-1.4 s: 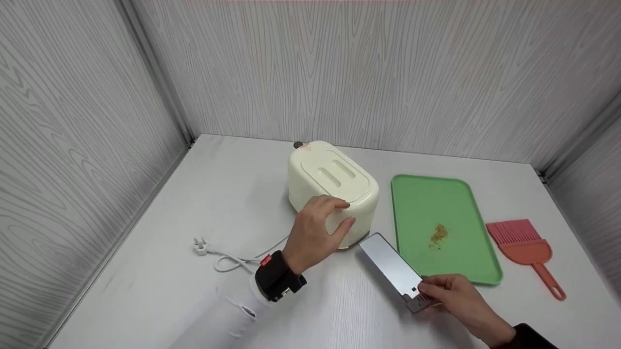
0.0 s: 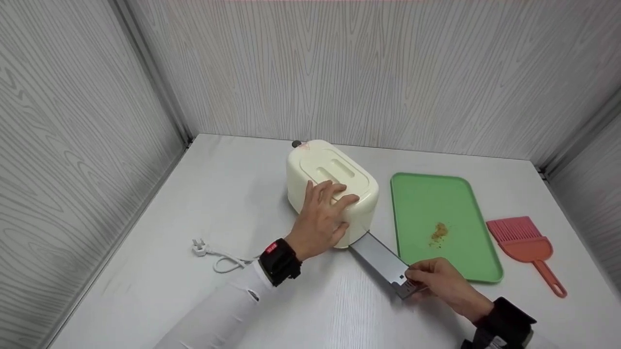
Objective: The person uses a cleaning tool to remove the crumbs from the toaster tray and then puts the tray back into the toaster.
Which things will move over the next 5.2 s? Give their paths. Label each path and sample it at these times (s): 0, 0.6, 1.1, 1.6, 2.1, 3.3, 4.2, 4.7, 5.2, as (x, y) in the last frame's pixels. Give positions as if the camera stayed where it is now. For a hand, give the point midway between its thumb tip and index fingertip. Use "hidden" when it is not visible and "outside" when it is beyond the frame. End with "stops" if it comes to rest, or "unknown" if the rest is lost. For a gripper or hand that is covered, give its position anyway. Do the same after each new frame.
metal toaster crumb tray: (383, 263) (380, 259) (377, 259) (377, 259) (377, 258) (372, 255) (371, 252) (368, 250) (365, 248)
right hand: (399, 270) (394, 266) (390, 263) (392, 258) (399, 260) (390, 257) (386, 251) (380, 246) (375, 242)

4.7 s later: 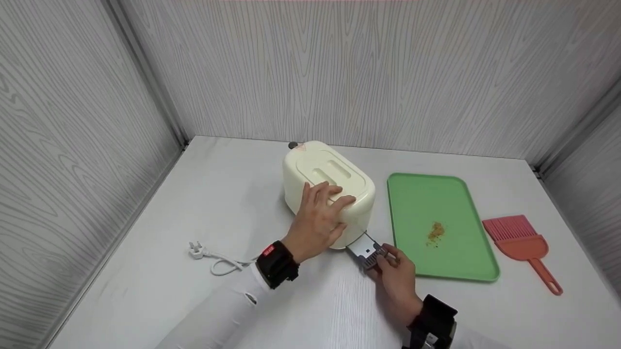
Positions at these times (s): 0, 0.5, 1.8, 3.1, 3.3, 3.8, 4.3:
metal toaster crumb tray: (366, 250) (362, 248) (357, 244) stops
right hand: (378, 247) (372, 242) (361, 233) (357, 233) stops

